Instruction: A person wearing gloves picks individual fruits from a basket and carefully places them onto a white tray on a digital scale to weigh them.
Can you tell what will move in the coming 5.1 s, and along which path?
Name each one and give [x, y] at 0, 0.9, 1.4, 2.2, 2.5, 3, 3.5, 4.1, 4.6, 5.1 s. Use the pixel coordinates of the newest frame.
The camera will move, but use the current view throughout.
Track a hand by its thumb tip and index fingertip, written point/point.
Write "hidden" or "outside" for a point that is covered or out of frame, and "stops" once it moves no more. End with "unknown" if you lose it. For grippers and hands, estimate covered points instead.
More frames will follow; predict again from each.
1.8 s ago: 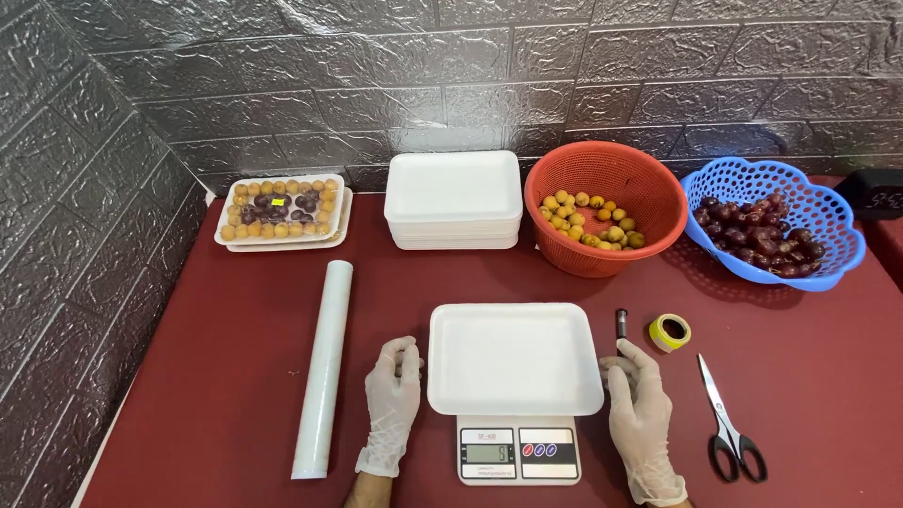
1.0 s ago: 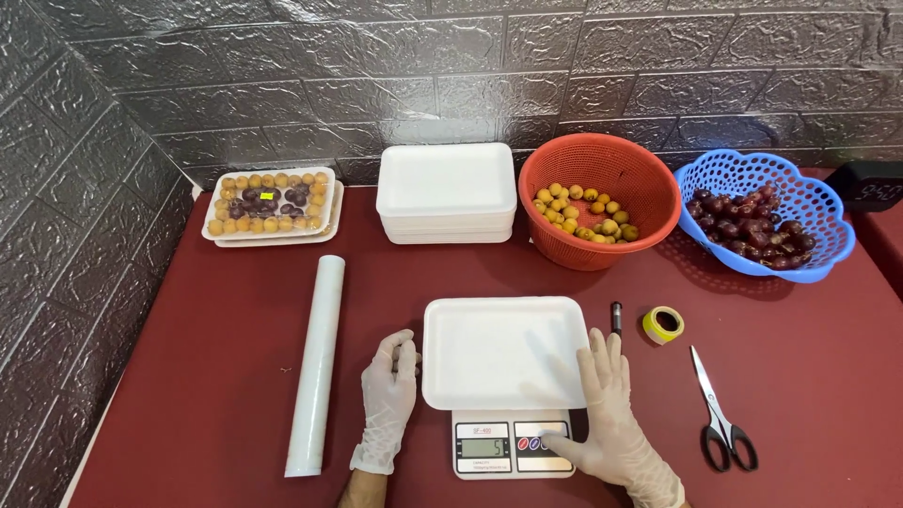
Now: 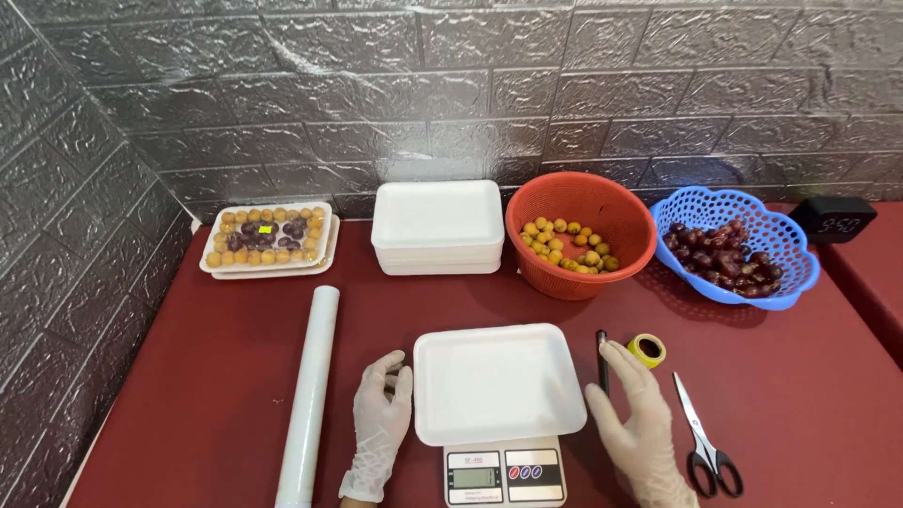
small round yellow fruit: hidden hidden hidden hidden hidden hidden [564, 196] [558, 196] [554, 237] [546, 316]
left hand: [405, 373]/[402, 355] [537, 202]/[544, 202] [549, 180]/[547, 190] [564, 174]/[553, 197] [563, 174]/[554, 197] [562, 173]/[554, 193] [561, 194]/[555, 193] [559, 194]/[555, 188] [554, 236]/[557, 225] [543, 325]/[547, 303]
right hand: [594, 389]/[606, 348] [562, 222]/[558, 213] [544, 221]/[538, 215] [538, 216]/[536, 208] [539, 218]/[537, 208] [539, 214]/[538, 202] [558, 199]/[556, 185] [561, 201]/[562, 181] [551, 252]/[557, 223] [547, 333]/[545, 304]

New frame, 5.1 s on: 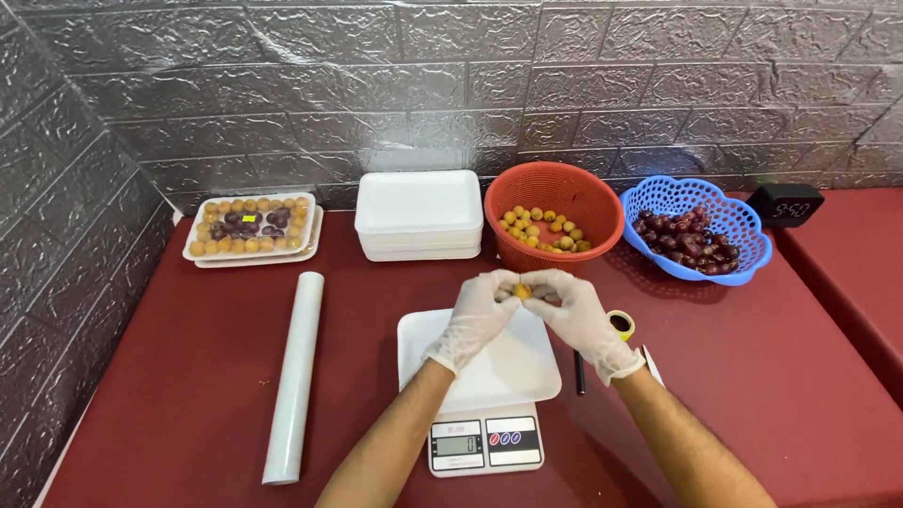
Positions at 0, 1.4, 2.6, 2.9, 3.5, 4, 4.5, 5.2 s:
small round yellow fruit: [521, 291] [518, 322] [519, 316] [523, 306] [520, 321] [494, 325] stops
left hand: [519, 301]/[522, 280] [514, 333]/[517, 317] [514, 328]/[516, 309] [517, 315]/[521, 298] [512, 329]/[519, 319] [479, 337]/[486, 322] [474, 336]/[479, 329] [512, 208]/[519, 205]
right hand: [521, 305]/[519, 278] [521, 336]/[518, 306] [522, 330]/[518, 297] [525, 316]/[520, 283] [529, 329]/[516, 304] [500, 334]/[489, 304] [502, 336]/[494, 303] [542, 209]/[537, 200]

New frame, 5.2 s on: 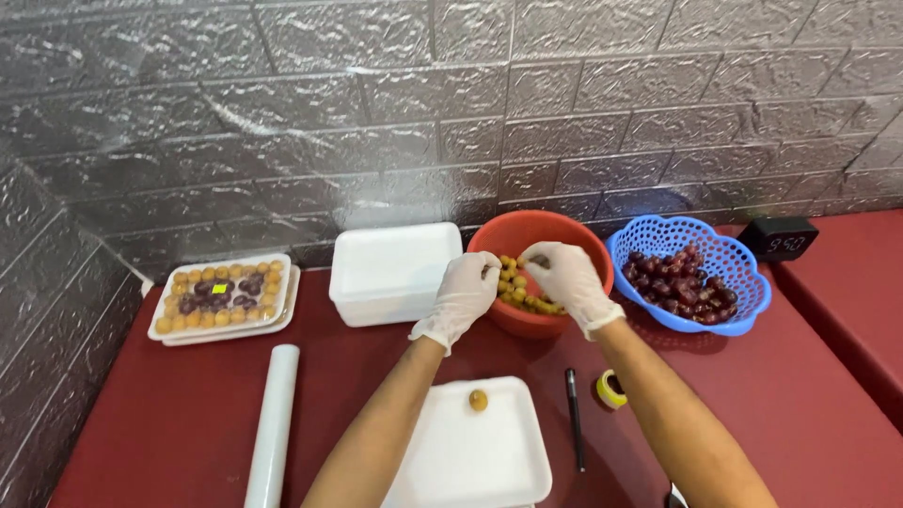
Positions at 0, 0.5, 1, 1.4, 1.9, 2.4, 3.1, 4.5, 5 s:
small round yellow fruit: hidden hidden hidden hidden hidden [520, 247] [519, 313] [497, 397] [499, 397]
left hand: [495, 267]/[502, 262] [509, 246]/[508, 244] [514, 210]/[509, 231] [509, 213]/[505, 233] [507, 207]/[504, 227] [509, 243]/[517, 233] [515, 325]/[516, 296] [481, 414]/[488, 384] [482, 415]/[487, 383]
right hand: [527, 267]/[521, 256] [501, 284]/[504, 273] [504, 280]/[506, 277] [501, 284]/[504, 282] [506, 277]/[508, 266] [519, 258]/[518, 239] [521, 329]/[521, 303] [507, 417]/[497, 390] [507, 419]/[498, 388]

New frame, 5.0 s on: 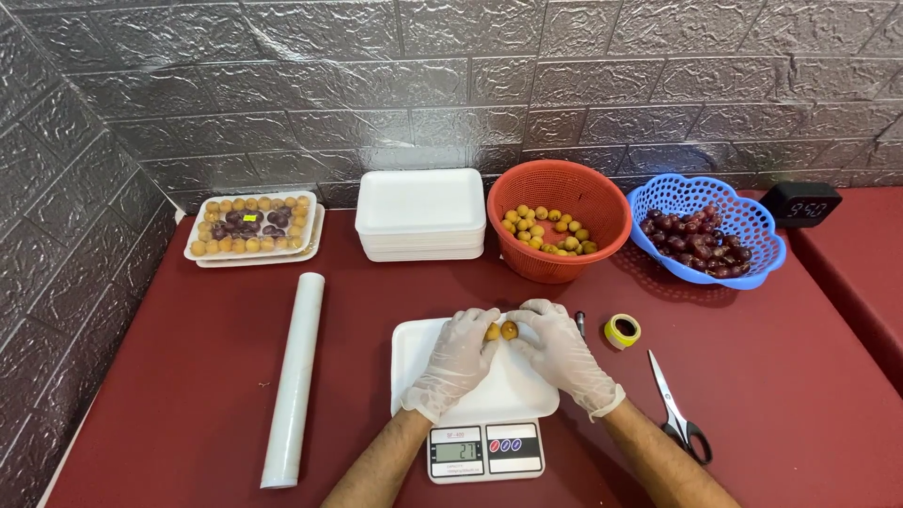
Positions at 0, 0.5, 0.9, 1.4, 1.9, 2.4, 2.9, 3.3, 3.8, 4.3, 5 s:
left hand: [492, 345]/[499, 316] [492, 345]/[499, 317] [493, 345]/[497, 314] [491, 344]/[497, 315] [491, 346]/[497, 316] [499, 330]/[497, 303] [512, 224]/[515, 215] [532, 209]/[536, 194] [534, 205]/[523, 197] [539, 200]/[527, 202] [524, 195]/[526, 180]
right hand: [516, 348]/[509, 320] [514, 349]/[509, 321] [517, 347]/[511, 316] [522, 348]/[519, 321] [524, 345]/[519, 318] [527, 319]/[526, 296] [559, 216]/[554, 205] [546, 217]/[540, 215] [535, 221]/[540, 220] [529, 211]/[537, 214] [531, 205]/[533, 190]

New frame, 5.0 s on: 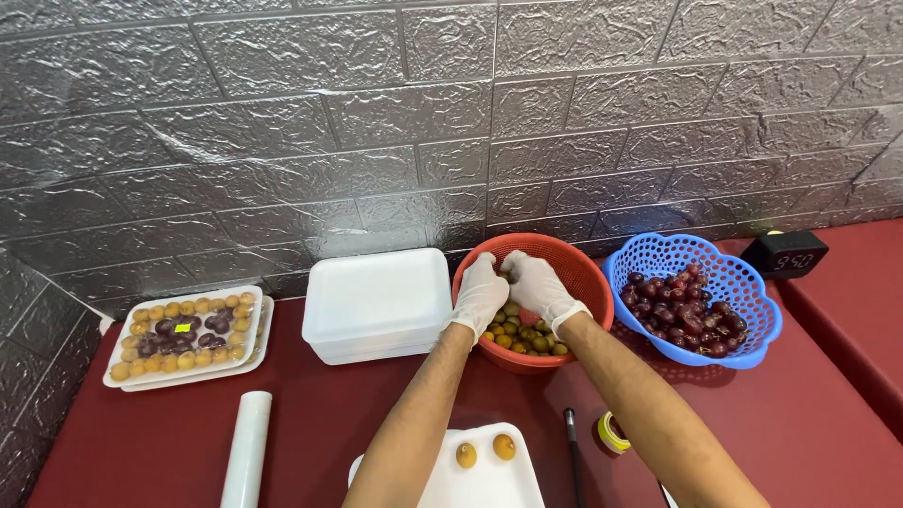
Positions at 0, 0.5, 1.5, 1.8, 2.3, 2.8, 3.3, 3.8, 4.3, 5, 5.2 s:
small round yellow fruit: [505, 277] [505, 280] [491, 443] [486, 448] stops
left hand: [494, 281]/[494, 259] [499, 286]/[502, 267] [482, 467]/[486, 428] [470, 474]/[473, 436] [467, 473]/[477, 434] [468, 478]/[477, 437] [469, 444]/[475, 400] [506, 310]/[509, 300] [504, 287]/[504, 281] [508, 291]/[503, 291] [506, 290]/[502, 291]
right hand: [503, 287]/[503, 268] [503, 300]/[503, 272] [494, 471]/[481, 439] [493, 473]/[481, 447] [497, 479]/[486, 448] [497, 479]/[485, 444] [512, 432]/[501, 412] [535, 304]/[531, 291] [517, 290]/[510, 289] [507, 294]/[507, 286] [507, 298]/[506, 287]

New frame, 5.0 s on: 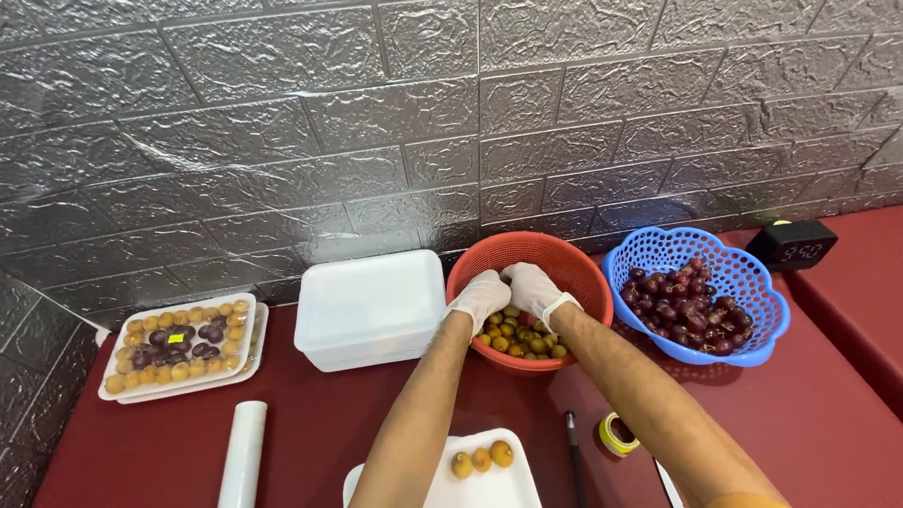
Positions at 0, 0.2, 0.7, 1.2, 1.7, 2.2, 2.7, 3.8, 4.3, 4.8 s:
small round yellow fruit: hidden hidden hidden [506, 269] [494, 315] [457, 418] [432, 471] stops
left hand: [499, 292]/[495, 292] [497, 291]/[494, 291] [493, 279]/[498, 270] [504, 280]/[507, 261] [494, 326]/[495, 299] [458, 433]/[457, 400] [438, 483]/[437, 453] [441, 488]/[437, 466] [440, 485]/[438, 461] [441, 484]/[437, 453]
right hand: [499, 294]/[500, 285] [500, 298]/[500, 287] [503, 293]/[499, 275] [503, 285]/[503, 262] [491, 339]/[490, 307] [458, 443]/[451, 410] [441, 497]/[425, 451] [451, 498]/[427, 442] [458, 493]/[434, 444] [458, 499]/[437, 444]

